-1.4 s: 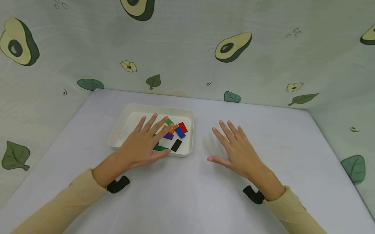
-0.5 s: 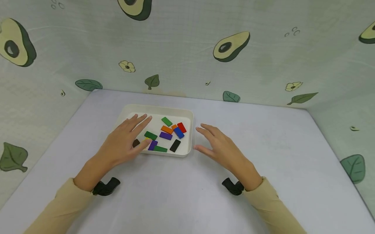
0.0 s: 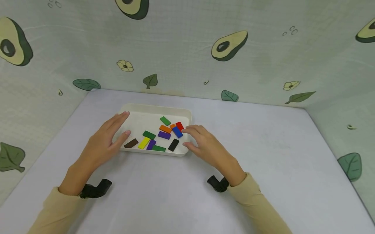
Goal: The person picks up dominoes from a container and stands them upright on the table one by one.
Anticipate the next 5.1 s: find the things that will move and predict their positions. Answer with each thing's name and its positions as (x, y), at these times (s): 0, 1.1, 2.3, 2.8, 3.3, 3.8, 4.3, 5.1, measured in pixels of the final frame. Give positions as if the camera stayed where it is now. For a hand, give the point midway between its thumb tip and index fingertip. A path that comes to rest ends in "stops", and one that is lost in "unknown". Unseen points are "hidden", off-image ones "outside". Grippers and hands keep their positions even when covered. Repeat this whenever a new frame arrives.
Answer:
green domino: (159, 148) (159, 148) (156, 147) (156, 146) (159, 144) (161, 140) (163, 136) (183, 135)
left hand: (127, 124) (97, 127) (106, 137) stops
right hand: (184, 139) (160, 144) (153, 149) (154, 149) (155, 147) (156, 145) (162, 140) (178, 130)

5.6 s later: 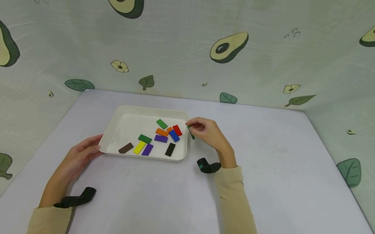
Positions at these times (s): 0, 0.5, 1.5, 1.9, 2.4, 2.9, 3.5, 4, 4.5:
green domino: (192, 133) (203, 127) stops
right hand: (189, 128) (204, 125) (204, 125) (204, 125) (205, 124) (204, 121) (189, 122) (173, 134) (167, 145)

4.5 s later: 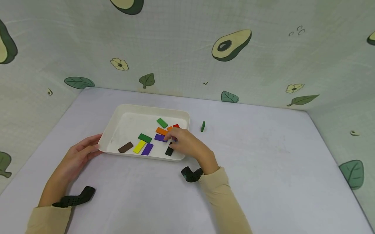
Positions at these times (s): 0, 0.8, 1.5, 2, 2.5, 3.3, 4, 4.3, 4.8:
black domino: (169, 150) (170, 150) (169, 149) (168, 148) (169, 143) (180, 128) (203, 116) (211, 117) (214, 119)
right hand: (167, 145) (167, 152) (166, 152) (166, 150) (166, 144) (179, 130) (205, 117) (213, 116) (218, 118)

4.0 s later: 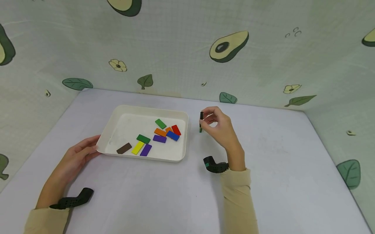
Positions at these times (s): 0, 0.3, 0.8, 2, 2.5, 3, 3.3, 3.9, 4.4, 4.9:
black domino: (202, 117) (209, 118) (212, 120) (212, 127) stops
right hand: (203, 118) (211, 116) (216, 119) (215, 125) stops

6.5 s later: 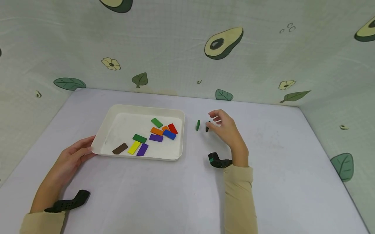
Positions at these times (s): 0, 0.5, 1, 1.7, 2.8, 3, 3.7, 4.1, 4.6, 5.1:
right hand: (209, 120) (200, 119) (187, 123) (176, 128) (165, 135) (164, 136) (165, 135) (165, 136) (164, 135) (166, 130)

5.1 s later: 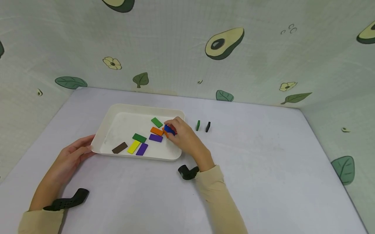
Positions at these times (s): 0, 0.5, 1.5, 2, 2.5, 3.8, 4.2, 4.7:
blue domino: (170, 130) (179, 121) (220, 111) (222, 117) (221, 125) (219, 128) stops
right hand: (166, 130) (178, 122) (222, 111) (225, 116) (223, 123) stops

